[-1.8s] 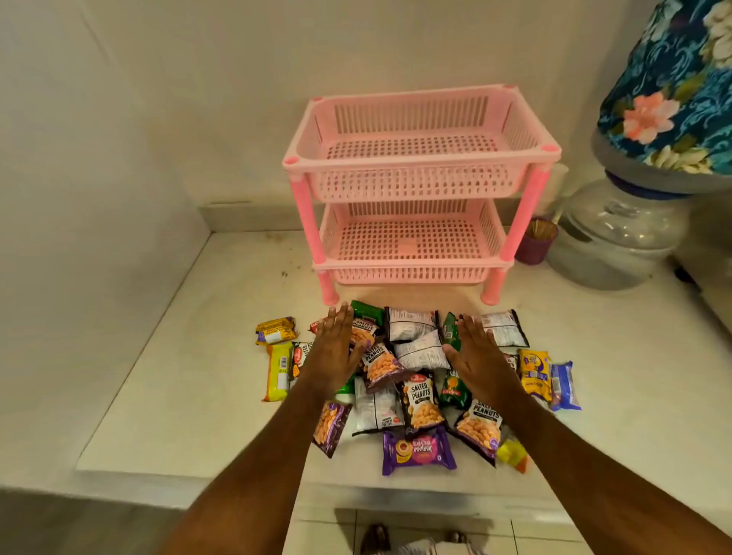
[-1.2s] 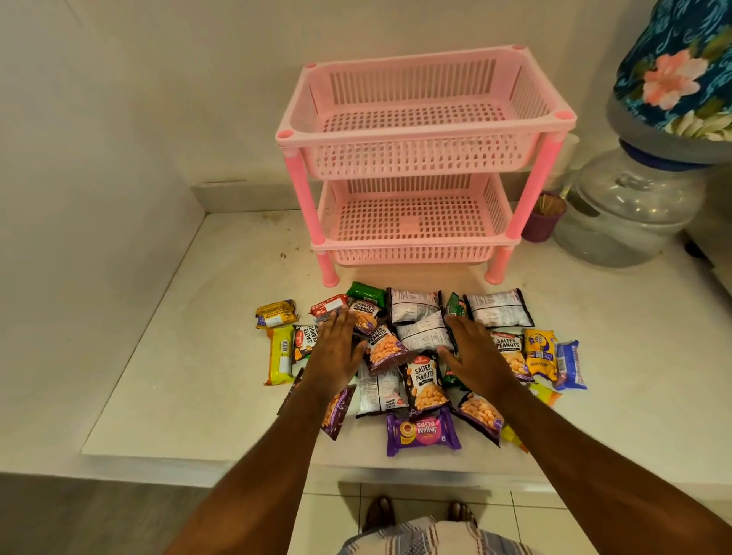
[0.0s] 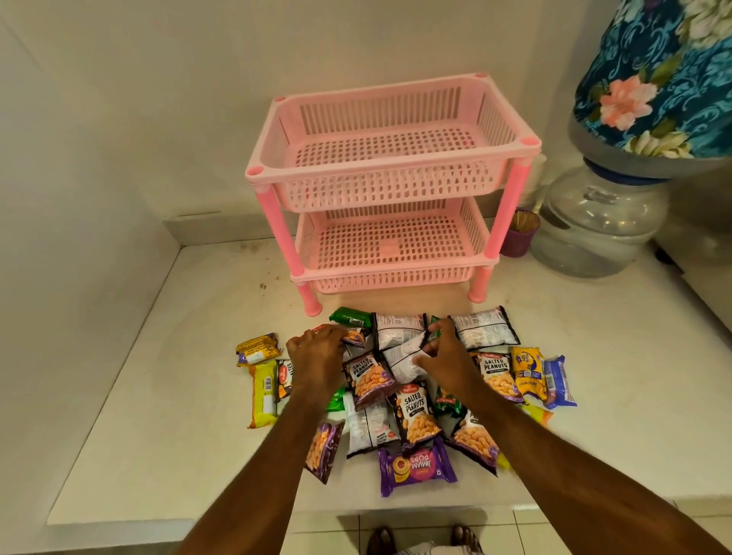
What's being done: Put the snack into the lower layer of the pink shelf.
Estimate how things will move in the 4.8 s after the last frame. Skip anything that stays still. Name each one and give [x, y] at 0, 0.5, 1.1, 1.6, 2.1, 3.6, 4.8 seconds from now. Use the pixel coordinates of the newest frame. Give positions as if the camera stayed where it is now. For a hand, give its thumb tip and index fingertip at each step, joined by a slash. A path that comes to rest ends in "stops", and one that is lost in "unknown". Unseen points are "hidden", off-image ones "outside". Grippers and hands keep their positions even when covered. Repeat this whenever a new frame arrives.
salted peanuts packet: [352, 336] [346, 292] [348, 234] [345, 236] [341, 256] [335, 259] [335, 259]
salted peanuts packet: [407, 357] [409, 306] [382, 234] [365, 238] [364, 252] [373, 252] [373, 252]
long yellow snack packet: [264, 394] [264, 394] [264, 394] hidden hidden hidden [290, 348]
salted peanuts packet: [368, 378] [368, 378] [368, 378] [368, 378] [368, 378] [368, 378] [370, 343]
left hand: [336, 349]/[342, 329] [332, 307]/[332, 289] [329, 252]/[338, 240] [327, 236]/[333, 217] [328, 255]/[332, 250] [295, 374]/[292, 357] [294, 362]/[281, 346]
right hand: [413, 359]/[428, 331] [414, 310]/[412, 274] [400, 251]/[393, 240] [383, 246]/[380, 246] [375, 266]/[373, 268] [378, 359]/[375, 345] [376, 356]/[366, 329]

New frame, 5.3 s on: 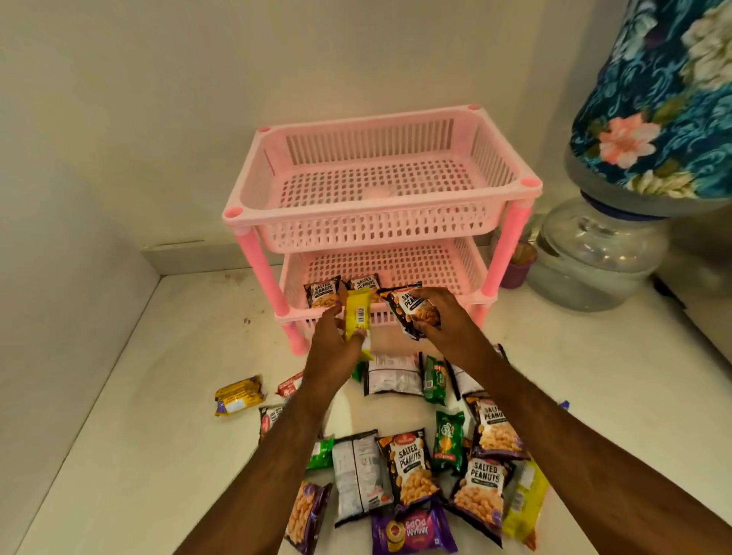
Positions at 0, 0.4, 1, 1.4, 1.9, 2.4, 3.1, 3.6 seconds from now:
long yellow snack packet: [358, 314] [390, 273] [405, 288] [407, 289] [400, 282] stops
salted peanuts packet: [412, 309] [430, 269] [422, 282] [423, 284] [432, 284] stops
small golden biscuit packet: [239, 395] [239, 395] [239, 395] [239, 395] [239, 395] [239, 395] [244, 395] [278, 353]
salted peanuts packet: [271, 420] [271, 420] [271, 420] [271, 420] [271, 420] [271, 420] [281, 424] [324, 368]
left hand: [363, 329]/[350, 306] [393, 273]/[386, 261] [399, 294]/[395, 266] [394, 282]/[397, 274] [364, 318]/[361, 307] [260, 380]/[258, 369] [242, 414]/[229, 392] [289, 362]/[271, 343]
right hand: [422, 326]/[415, 295] [437, 281]/[436, 256] [431, 284]/[435, 274] [434, 286]/[434, 279] [400, 333]/[400, 328] [319, 396]/[326, 378] [292, 424]/[308, 401] [339, 366]/[346, 349]

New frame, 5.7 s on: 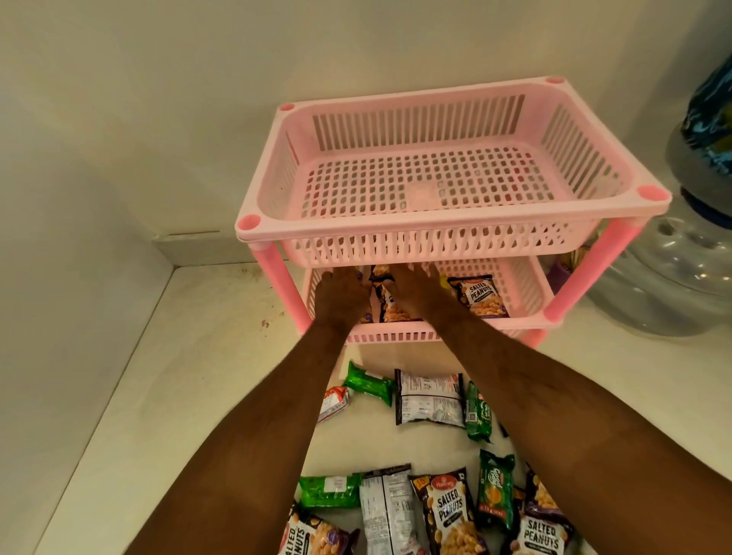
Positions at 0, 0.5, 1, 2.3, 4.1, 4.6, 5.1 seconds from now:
bright green snack packet: [329, 490] [329, 490] [329, 490] [329, 445] hidden [433, 256] [426, 263]
white-backed peanuts packet: [390, 511] [390, 511] [390, 511] [384, 475] hidden [450, 259] [458, 259]
left hand: [367, 279]/[357, 260] [394, 344]/[382, 315] [363, 447]/[362, 422] [331, 474]/[318, 440] unknown
right hand: [386, 281]/[390, 257] [404, 325]/[401, 307] [436, 420]/[430, 402] [376, 509]/[381, 443] unknown

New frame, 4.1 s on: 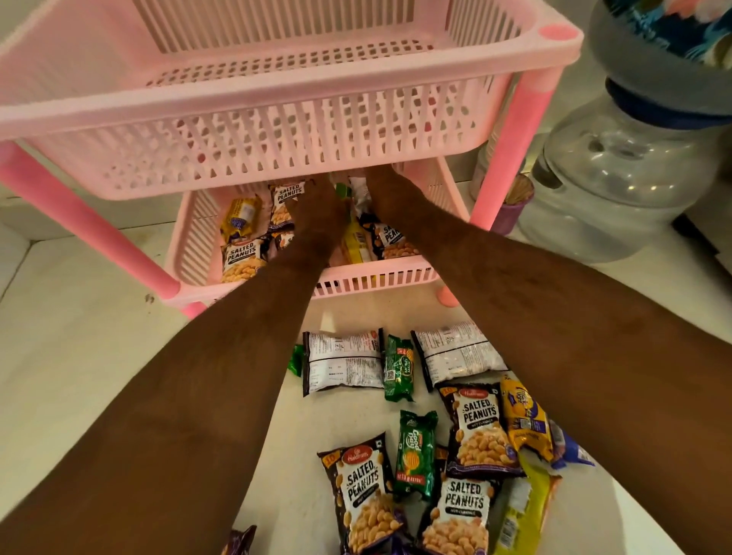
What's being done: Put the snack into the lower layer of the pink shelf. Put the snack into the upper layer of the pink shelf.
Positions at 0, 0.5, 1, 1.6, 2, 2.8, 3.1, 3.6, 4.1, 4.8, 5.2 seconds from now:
dark green biscuit packet: [399, 367] [399, 367] [399, 367] [399, 367] [393, 360] [376, 181] [388, 183] [401, 185] [423, 198] stops
salted peanuts packet: [460, 515] [460, 515] [460, 515] [460, 515] [460, 515] [460, 515] [460, 515] [460, 515] [460, 515] [460, 515] [472, 531]

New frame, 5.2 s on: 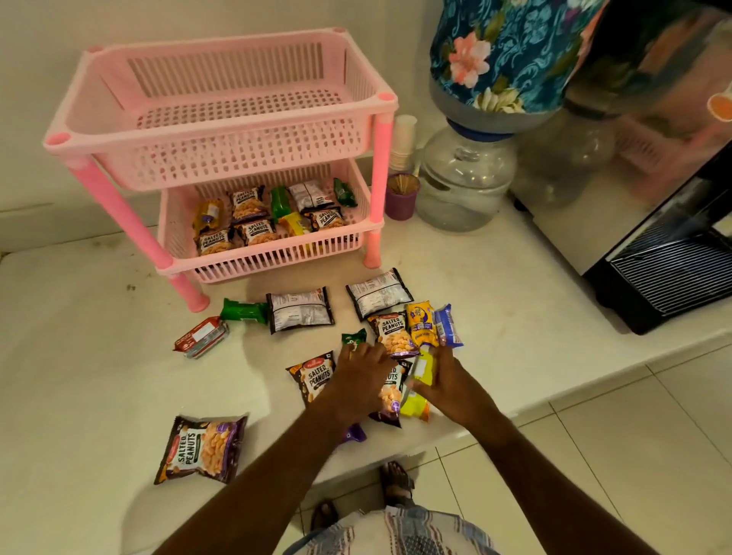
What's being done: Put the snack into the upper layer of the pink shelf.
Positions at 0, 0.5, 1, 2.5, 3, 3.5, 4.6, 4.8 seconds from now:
salted peanuts packet: [391, 391] [392, 388] [378, 347] [154, 121] [158, 130] [163, 139] stops
long yellow snack packet: [420, 382] [426, 382] [426, 322] hidden hidden [207, 143] stops
left hand: [382, 406]/[393, 359] [383, 403]/[389, 361] [387, 366]/[372, 314] [153, 132]/[146, 117] unknown
right hand: [406, 381]/[430, 345] [408, 382]/[430, 346] [412, 320]/[426, 287] unknown

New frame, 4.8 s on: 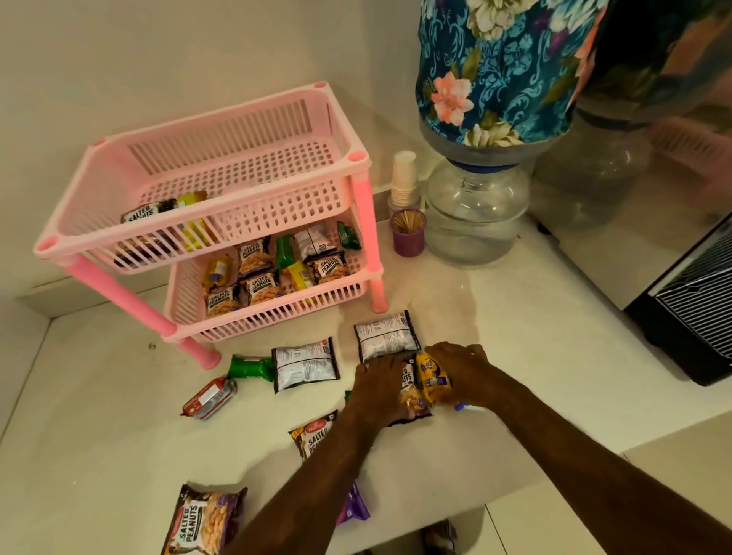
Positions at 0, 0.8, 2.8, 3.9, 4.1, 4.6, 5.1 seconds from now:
salted peanuts packet: [409, 389] [368, 310] [241, 195] stops
yellow and blue biscuit packet: [432, 377] [400, 290] [279, 180] stops
dark green biscuit packet: [357, 411] [357, 411] [357, 411] [357, 411] [362, 416] [363, 413] [336, 327]
white-backed peanuts packet: [387, 336] [387, 336] [387, 336] [387, 336] [380, 338] [380, 336] [359, 273]
left hand: [411, 415]/[401, 355] [383, 329]/[363, 279] [229, 185]/[219, 156] [366, 448]/[361, 384] [360, 452]/[362, 385] [371, 439]/[358, 382] [356, 355]/[328, 299]
right hand: [431, 396]/[426, 349] [395, 307]/[392, 252] [258, 158]/[254, 140] [387, 342]/[376, 319] [392, 355]/[376, 319] [395, 340]/[381, 323] [367, 288]/[354, 258]

